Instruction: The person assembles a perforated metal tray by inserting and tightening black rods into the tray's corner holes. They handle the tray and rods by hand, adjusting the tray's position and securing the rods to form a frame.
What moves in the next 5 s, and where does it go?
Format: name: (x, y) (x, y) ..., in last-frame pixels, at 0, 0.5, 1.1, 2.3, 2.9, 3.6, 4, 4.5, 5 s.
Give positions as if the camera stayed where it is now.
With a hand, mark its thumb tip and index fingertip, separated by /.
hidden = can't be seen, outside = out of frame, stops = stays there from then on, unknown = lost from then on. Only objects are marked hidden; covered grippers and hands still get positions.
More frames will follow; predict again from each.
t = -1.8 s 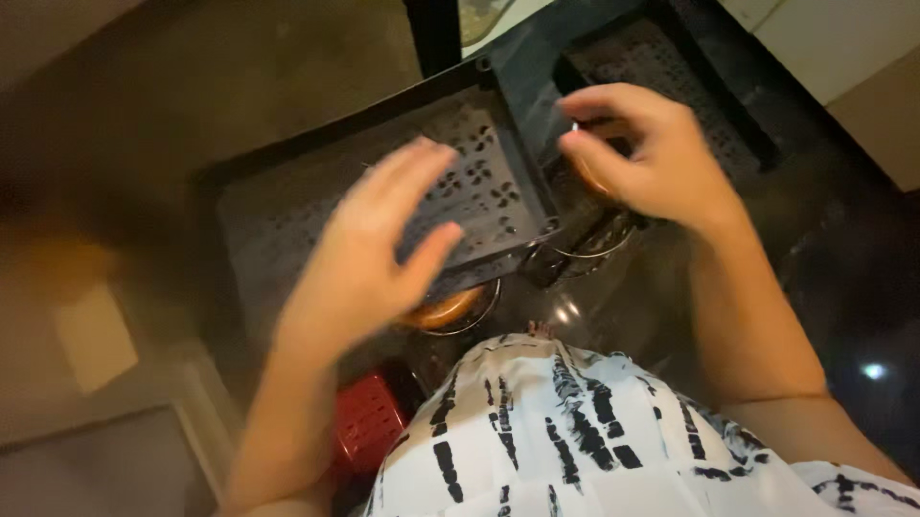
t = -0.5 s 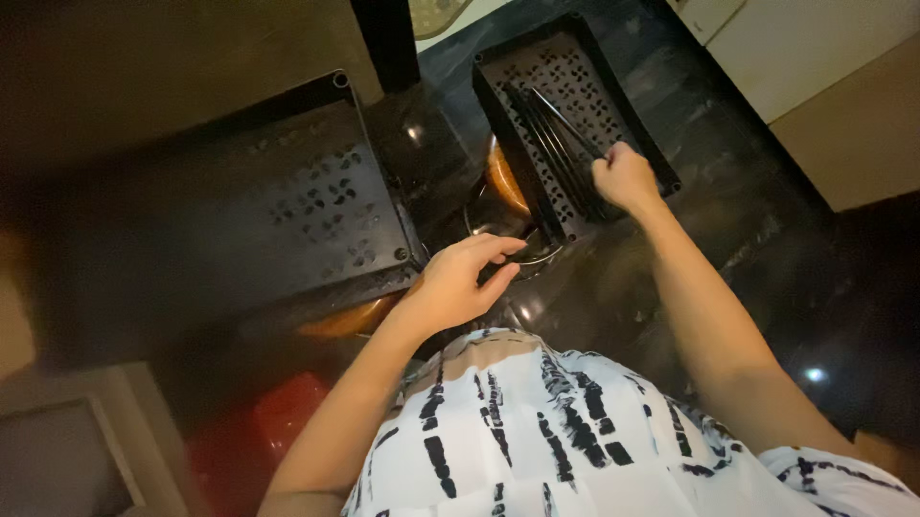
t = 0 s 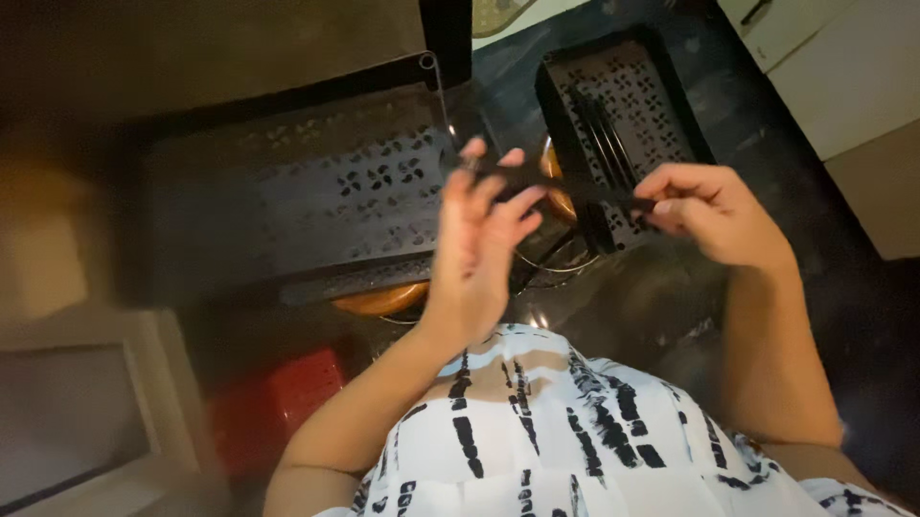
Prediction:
large black perforated tray: (287, 187) (287, 187) (287, 187) (387, 176) stops
black hollow rod: (568, 187) (592, 196) (700, 173) (700, 140) (695, 124) (688, 139) (672, 144) (665, 145) (662, 143)
left hand: (509, 215)/(469, 147) (461, 214)/(456, 176) (550, 236)/(544, 205) (561, 243)/(543, 230) (563, 243)/(537, 239) (560, 242)/(539, 236) (561, 243)/(542, 235) (561, 240)/(545, 225) (560, 238)/(543, 227)
right hand: (664, 207)/(643, 206) (697, 190)/(689, 177) (778, 158)/(730, 164) (791, 85)/(711, 153) (704, 123)/(665, 187) (669, 139)/(624, 187) (654, 175)/(615, 172) (616, 151)/(616, 205) (580, 144)/(583, 186)

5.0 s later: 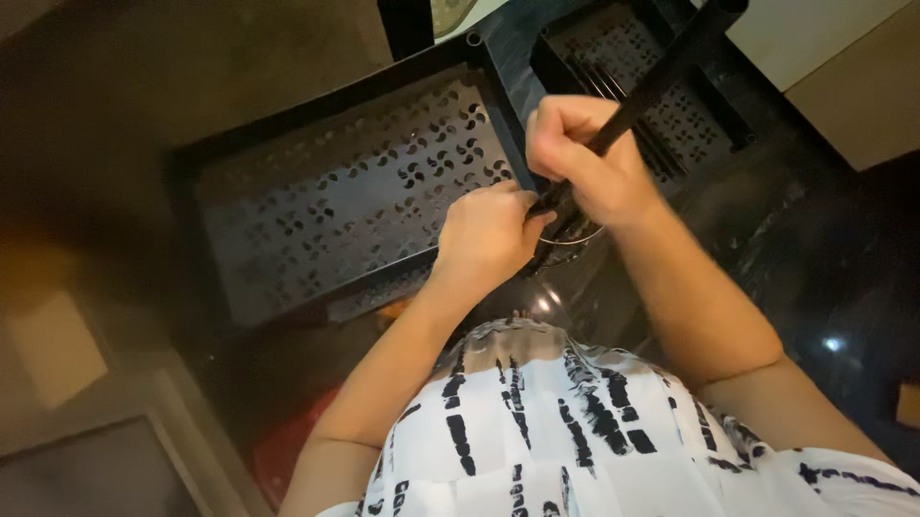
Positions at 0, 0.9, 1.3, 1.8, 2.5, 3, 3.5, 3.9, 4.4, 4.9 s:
right hand: (550, 121)/(563, 162) (600, 84)/(587, 171) (582, 185)/(595, 187) (553, 123)/(572, 184) (567, 198)/(595, 196) (564, 123)/(580, 184) (565, 170)/(573, 182) (555, 160)/(594, 189) (556, 117)/(567, 181) (549, 181)/(589, 195)

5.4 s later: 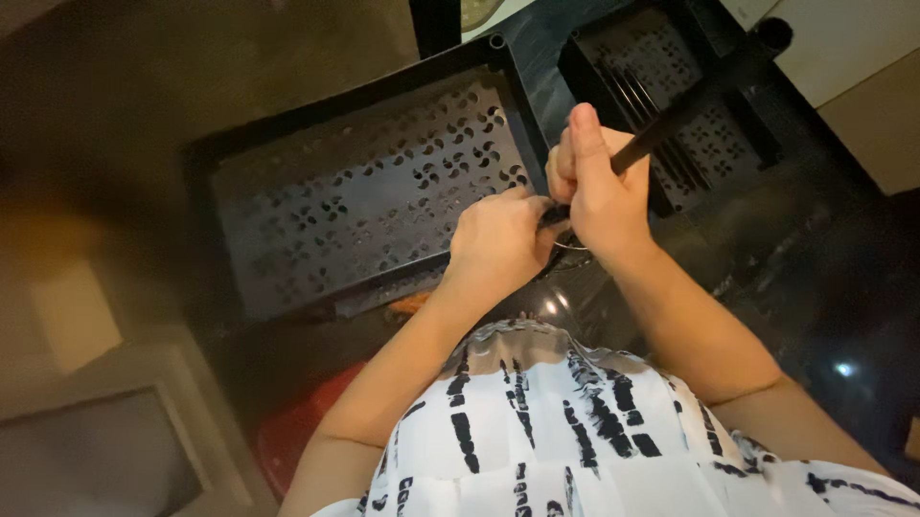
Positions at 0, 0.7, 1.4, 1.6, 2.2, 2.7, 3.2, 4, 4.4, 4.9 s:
large black perforated tray: (374, 187) (376, 184) (380, 184) (387, 186) (378, 174) (364, 189) (364, 189) (364, 189) (547, 128) (598, 124)
black hollow rod: (663, 125) (664, 126) (660, 128) (658, 136) (533, 138) (533, 138) (533, 138) (533, 138) hidden hidden
black hollow rod: hidden hidden hidden hidden (666, 125) (647, 123) (731, 89) (727, 124) (723, 160) (565, 116)
left hand: (560, 227)/(552, 209) (565, 228)/(551, 208) (562, 228)/(553, 209) (570, 229)/(554, 214) (546, 219)/(521, 187) (521, 235)/(491, 196) (527, 238)/(498, 195) (390, 229)/(308, 163) (459, 255)/(400, 178) (528, 252)/(462, 192)
right hand: (577, 120)/(584, 183) (572, 167)/(609, 192) (572, 128)/(578, 178) (636, 184)/(596, 161) (704, 154)/(709, 155) (665, 160)/(678, 160) (729, 126)/(706, 128) outside (723, 187)/(688, 220) (545, 129)/(565, 173)

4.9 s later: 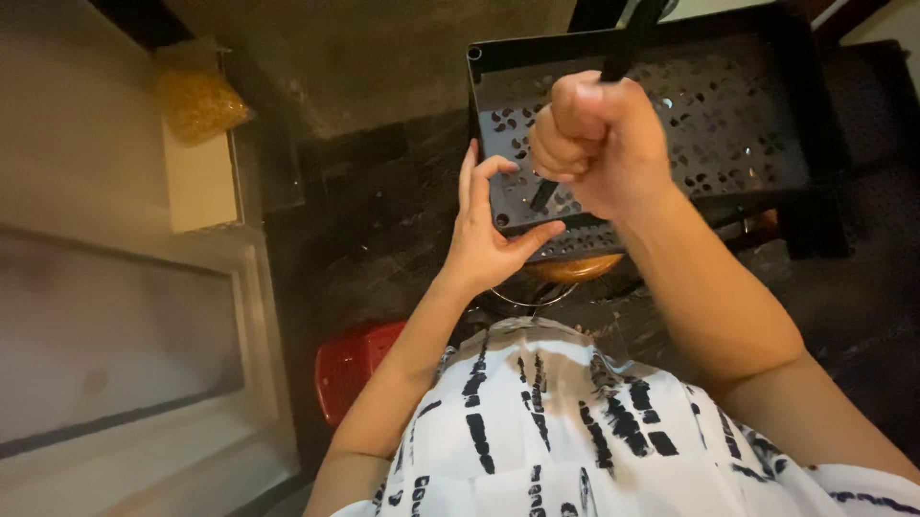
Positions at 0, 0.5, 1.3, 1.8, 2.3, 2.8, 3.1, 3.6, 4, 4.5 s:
large black perforated tray: (647, 122) (648, 127) (655, 126) (648, 132) (656, 134) (656, 117) (660, 119) (665, 126) (666, 120) (666, 128)
black hollow rod: (609, 79) (563, 107) (561, 121) (575, 135) (585, 125) (605, 114) (586, 117) (578, 116) (581, 121) (583, 125)
left hand: (559, 230)/(509, 162) (558, 234)/(498, 155) (550, 238)/(484, 151) (544, 240)/(513, 172) (560, 241)/(521, 168) (568, 238)/(514, 166) (566, 242)/(504, 163) (573, 241)/(550, 181) (561, 240)/(541, 183) (553, 223)/(512, 163)
right hand: (589, 86)/(602, 137) (511, 127)/(551, 175) (487, 184)/(524, 219) (489, 204)/(532, 229) (505, 198)/(543, 228) (524, 179)/(543, 221) (507, 193)/(549, 227) (504, 220)/(542, 236) (497, 195)/(533, 231) (504, 175)/(521, 225)

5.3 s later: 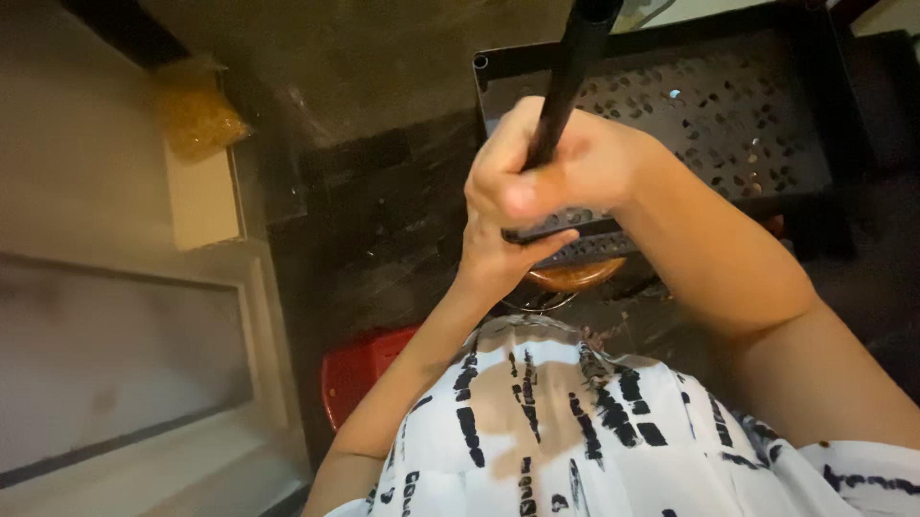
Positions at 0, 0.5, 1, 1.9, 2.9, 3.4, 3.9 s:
large black perforated tray: (657, 122) (654, 127) (657, 117) (636, 130) (653, 134) (657, 131) (662, 126)
black hollow rod: (555, 115) (548, 123) (535, 105) (503, 104) (555, 100) (555, 121) (563, 102)
left hand: (571, 236)/(528, 175) (560, 238)/(509, 166) (558, 230)/(495, 146) (549, 233)/(496, 170) (565, 239)/(486, 155) (560, 241)/(497, 152) (571, 231)/(538, 185)
right hand: (514, 193)/(555, 200) (497, 129)/(532, 191) (484, 125)/(497, 170) (538, 73)/outside (518, 140)/(556, 156) (506, 100)/(524, 181) (497, 187)/(535, 200)

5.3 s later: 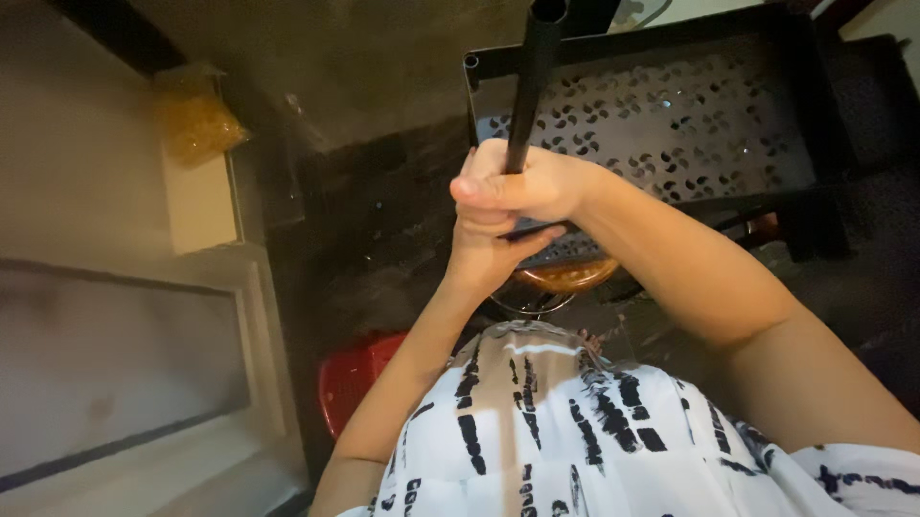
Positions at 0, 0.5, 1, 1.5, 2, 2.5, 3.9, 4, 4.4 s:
left hand: (553, 236)/(529, 198) (542, 210)/(511, 164) (555, 228)/(523, 181) (543, 214)/(523, 180) (552, 227)/(510, 171) (536, 214)/(523, 189) (544, 212)/(517, 172) (546, 220)/(519, 175) (537, 216)/(514, 176)
right hand: (456, 186)/(513, 206) (479, 131)/(486, 202) (486, 189)/(508, 206) (468, 156)/(503, 213) (477, 201)/(504, 204) (457, 164)/(500, 210) (469, 149)/(483, 202) (463, 165)/(483, 198) (456, 144)/(497, 194)

